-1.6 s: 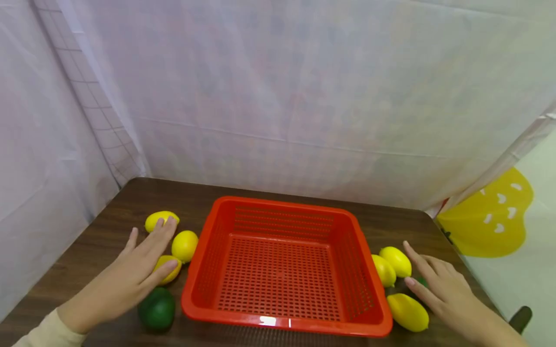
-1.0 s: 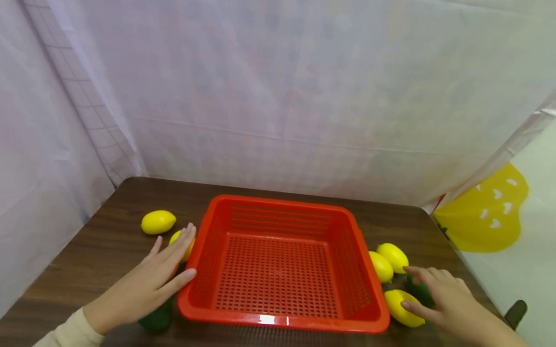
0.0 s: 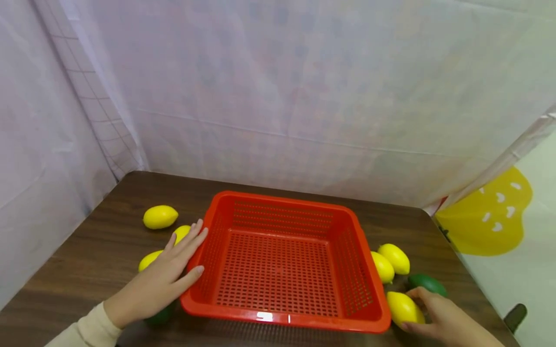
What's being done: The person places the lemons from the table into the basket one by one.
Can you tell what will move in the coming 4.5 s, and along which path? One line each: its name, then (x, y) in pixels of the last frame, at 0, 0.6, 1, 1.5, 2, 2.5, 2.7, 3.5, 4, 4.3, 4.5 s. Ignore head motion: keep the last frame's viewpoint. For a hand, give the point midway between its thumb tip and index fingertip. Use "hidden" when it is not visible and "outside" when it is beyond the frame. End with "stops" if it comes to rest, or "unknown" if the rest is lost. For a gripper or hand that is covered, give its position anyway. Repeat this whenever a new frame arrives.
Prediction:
yellow lemon: (405, 310) (422, 302) (425, 291) (420, 275) (409, 264) (399, 258) (395, 256) (379, 245) (367, 237) (359, 233) (358, 232)
right hand: (407, 308) (424, 300) (427, 287) (421, 273) (410, 262) (402, 258) (398, 256) (381, 246) (370, 237) (363, 233) (362, 232)

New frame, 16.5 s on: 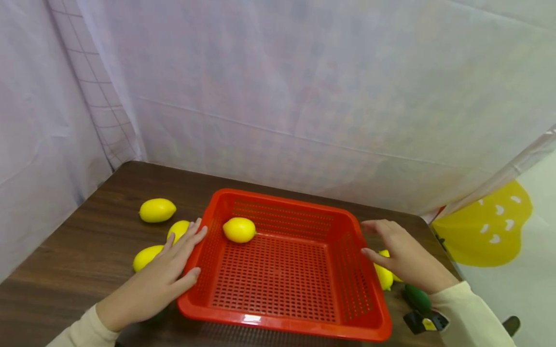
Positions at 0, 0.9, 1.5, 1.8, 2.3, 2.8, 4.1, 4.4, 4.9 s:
yellow lemon: (382, 275) (382, 275) (382, 275) (382, 275) (381, 271) (382, 272) (393, 246) (392, 238) (383, 230)
right hand: (367, 237) (385, 256) (387, 265) (385, 268) (383, 268) (385, 269) (397, 246) (396, 238) (387, 230)

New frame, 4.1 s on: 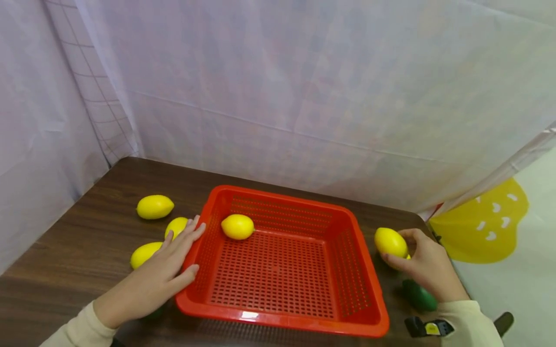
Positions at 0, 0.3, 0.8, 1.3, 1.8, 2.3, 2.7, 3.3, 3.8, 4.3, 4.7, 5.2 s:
yellow lemon: (391, 244) (390, 236) (381, 228) (376, 221) (365, 216) (353, 213) (346, 211) (333, 211) (323, 210) (311, 209) (303, 212) (293, 211)
right hand: (394, 244) (394, 236) (385, 228) (380, 220) (372, 215) (359, 212) (353, 210) (341, 211) (330, 211) (318, 210) (311, 212) (300, 212)

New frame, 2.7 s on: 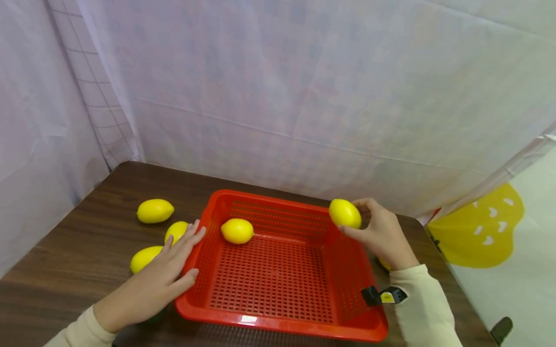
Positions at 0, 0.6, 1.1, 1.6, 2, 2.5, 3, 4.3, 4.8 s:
yellow lemon: (345, 215) (332, 215) (322, 214) (310, 213) (303, 216) (292, 215) (278, 217) (245, 238) (237, 245)
right hand: (351, 214) (340, 215) (330, 215) (318, 214) (310, 216) (299, 216) (285, 217) (254, 237) (247, 244)

